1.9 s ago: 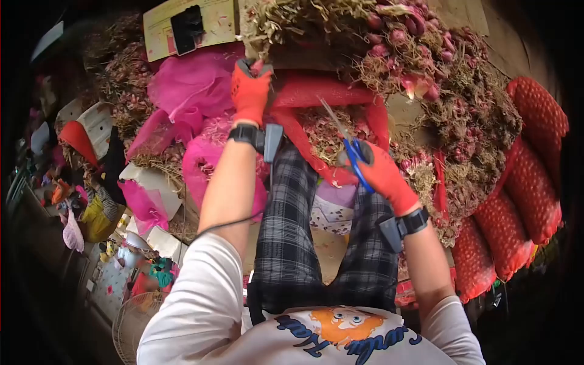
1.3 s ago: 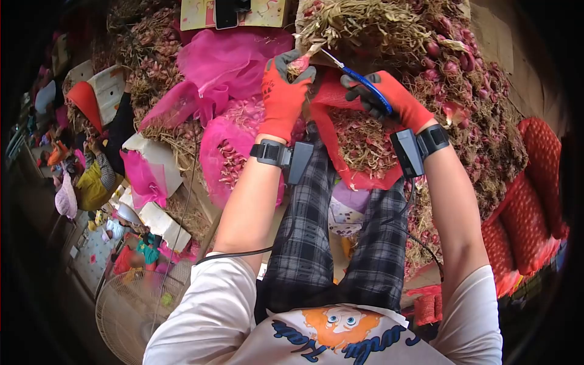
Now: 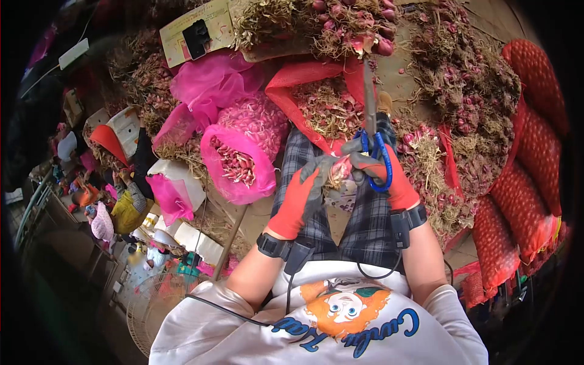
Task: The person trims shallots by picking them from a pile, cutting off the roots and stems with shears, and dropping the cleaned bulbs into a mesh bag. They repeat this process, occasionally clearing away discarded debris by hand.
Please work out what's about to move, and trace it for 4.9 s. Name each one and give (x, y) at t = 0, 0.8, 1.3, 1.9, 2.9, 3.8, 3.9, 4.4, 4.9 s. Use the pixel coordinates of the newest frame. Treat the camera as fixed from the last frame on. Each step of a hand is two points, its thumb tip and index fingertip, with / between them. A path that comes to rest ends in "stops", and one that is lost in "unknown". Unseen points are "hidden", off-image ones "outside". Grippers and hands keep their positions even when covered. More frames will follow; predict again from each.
blue-handled scissors: (371, 130) (368, 138) (343, 159) (360, 157) (373, 153) (377, 141) (376, 143) (377, 148) (373, 144)
shallot with dry stem: (340, 171) (345, 177) (334, 166) (336, 166) (345, 170) (348, 175) (348, 176) (346, 180) (319, 167)
left hand: (322, 171)/(334, 162) (337, 177)/(345, 171) (326, 164)/(345, 156) (336, 167)/(343, 166) (341, 166)/(345, 160) (342, 167)/(344, 176) (338, 165)/(341, 169) (341, 179)/(343, 171) (314, 161)/(325, 150)
right hand: (354, 159)/(347, 148) (359, 161)/(354, 153) (335, 187)/(349, 158) (345, 176)/(349, 158) (359, 171)/(358, 164) (363, 161)/(359, 157) (362, 160)/(358, 160) (368, 165)/(359, 163) (363, 159)/(361, 157)

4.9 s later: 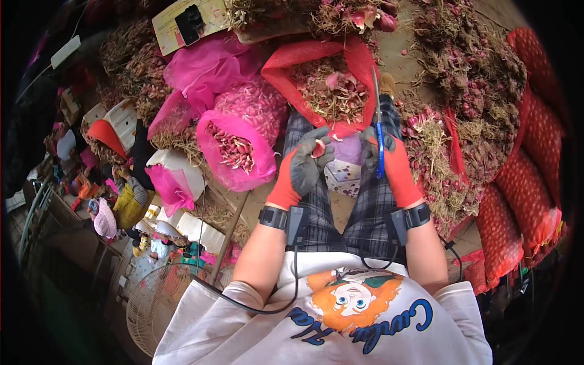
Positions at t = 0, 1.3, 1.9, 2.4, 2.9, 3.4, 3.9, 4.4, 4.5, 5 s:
blue-handled scissors: (379, 123) (369, 114) (354, 113) (334, 82) (352, 66) (352, 119) (345, 168) (347, 162) stops
shallot with dry stem: (320, 148) (341, 133) (326, 124) (314, 85) (329, 74) (333, 123) (335, 174) (310, 165) (311, 163) (321, 156)
left hand: (314, 142)/(326, 130) (314, 127)/(318, 128) (314, 118)/(326, 122) (302, 83)/(311, 87) (321, 73)/(325, 70) (327, 134)/(327, 127) (326, 180)/(339, 169) (308, 170)/(307, 163) (304, 170)/(305, 160) (313, 162)/(318, 153)
right hand: (368, 139)/(365, 137) (358, 134)/(346, 131) (343, 129)/(336, 128) (324, 100)/(327, 90) (337, 77)/(335, 71) (340, 127)/(337, 116) (346, 175)/(346, 170) (346, 173)/(350, 162) stops

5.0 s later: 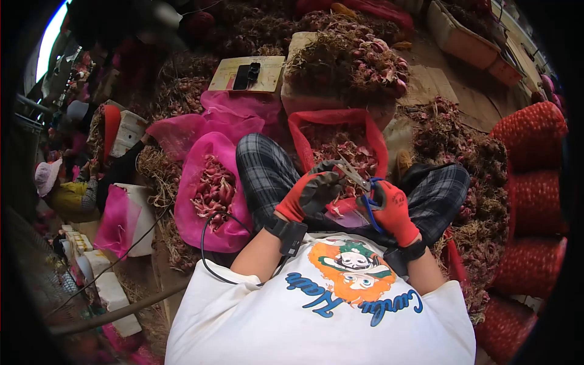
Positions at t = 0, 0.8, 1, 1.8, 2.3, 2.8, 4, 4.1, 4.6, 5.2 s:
blue-handled scissors: (363, 185) (384, 183) (405, 140) (367, 192) (373, 271) (434, 132) (378, 143) (380, 144) (372, 145) (376, 147)
shallot with dry stem: (338, 171) (344, 170) (227, 139) hidden hidden hidden hidden hidden hidden hidden
shallot with dry stem and roots: hidden hidden hidden hidden hidden hidden (358, 161) (357, 163) (351, 154) (352, 144)
left hand: (326, 176)/(334, 168) (334, 172)/(339, 166) (228, 145)/(227, 137) (270, 253)/(267, 241) (323, 218)/(319, 213) (326, 153)/(325, 146) (353, 157)/(358, 159) (351, 158)/(357, 157) (342, 150)/(345, 159) (355, 149)/(357, 157)
right hand: (360, 203)/(372, 188) (384, 194)/(383, 191) (402, 151)/(399, 149) (394, 192)/(389, 186) (399, 278)/(398, 267) (423, 145)/(420, 141) (372, 156)/(367, 156) (373, 156)/(368, 155) (367, 160)/(365, 155) (369, 160)/(364, 155)

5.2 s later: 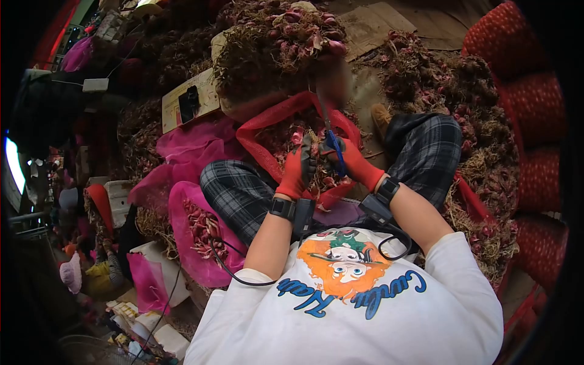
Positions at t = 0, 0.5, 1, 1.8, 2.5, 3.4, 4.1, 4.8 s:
blue-handled scissors: (330, 134) (318, 141) (319, 136) (318, 145) (331, 126) (322, 137) (322, 132) (327, 129)
shallot with dry stem and roots: (303, 141) (303, 142) (299, 139) (309, 158) (313, 155) (311, 166) (314, 167) (316, 156)
left hand: (309, 145)/(316, 151) (305, 144)/(309, 156) (299, 140)/(302, 157) (310, 165)/(311, 155) (308, 163)/(309, 154) (305, 166)/(314, 161) (302, 165)/(317, 166) (311, 174)/(313, 160)
right hand: (327, 154)/(321, 148) (321, 154)/(318, 141) (323, 159)/(318, 147) (320, 159)/(316, 165) (326, 151)/(325, 143) (319, 159)/(316, 151) (319, 158)/(317, 152) (323, 156)/(322, 148)

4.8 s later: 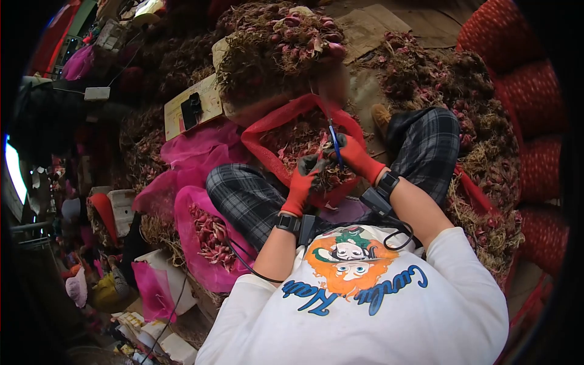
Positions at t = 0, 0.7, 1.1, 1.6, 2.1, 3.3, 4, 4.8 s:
blue-handled scissors: (331, 128) (319, 136) (338, 126) (324, 139) (334, 128) (333, 164) stops
shallot with dry stem and roots: (321, 155) (310, 163) (325, 157) (315, 161) (325, 156) (299, 159) (305, 162) (299, 159)
left hand: (318, 173)/(319, 159) (313, 170)/(315, 162) (316, 167)/(318, 159) (317, 166)/(315, 155) (315, 164)/(322, 154) (298, 167)/(298, 159) (304, 167)/(304, 157) (302, 163)/(297, 153)
right hand: (328, 154)/(327, 146) (325, 154)/(322, 143) (336, 138)/(334, 137) (325, 153)/(321, 146) (330, 152)/(324, 148) (338, 180)/(344, 167) (342, 182)/(351, 172) (338, 181)/(349, 169)

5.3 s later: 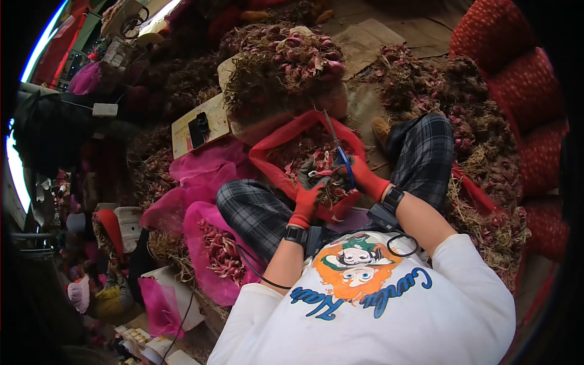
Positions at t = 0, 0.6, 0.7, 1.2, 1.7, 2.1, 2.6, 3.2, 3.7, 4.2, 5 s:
blue-handled scissors: (339, 148) (336, 153) (332, 162) (335, 173) (337, 176) (342, 181) (332, 182) (336, 196) (355, 185) (365, 183) (353, 185)
shallot with dry stem and roots: (323, 173) (324, 175) (313, 169) (301, 168) (302, 173) (311, 168) (301, 175) hidden hidden hidden hidden
left hand: (325, 183)/(319, 167) (319, 176)/(321, 170) (308, 174)/(307, 165) (304, 175)/(301, 164) (303, 176)/(301, 165) (306, 174)/(305, 162) (307, 178)/(306, 168) (225, 256)/(216, 258) unknown
right hand: (337, 169)/(334, 168) (336, 170)/(336, 168) (336, 178)/(342, 170) (342, 187)/(347, 177) (344, 191)/(355, 181) (344, 192)/(356, 187) (342, 200)/(346, 192) (338, 208)/(337, 207) (348, 204)/(345, 207) (355, 197)/(349, 202) (356, 183)/(345, 199)

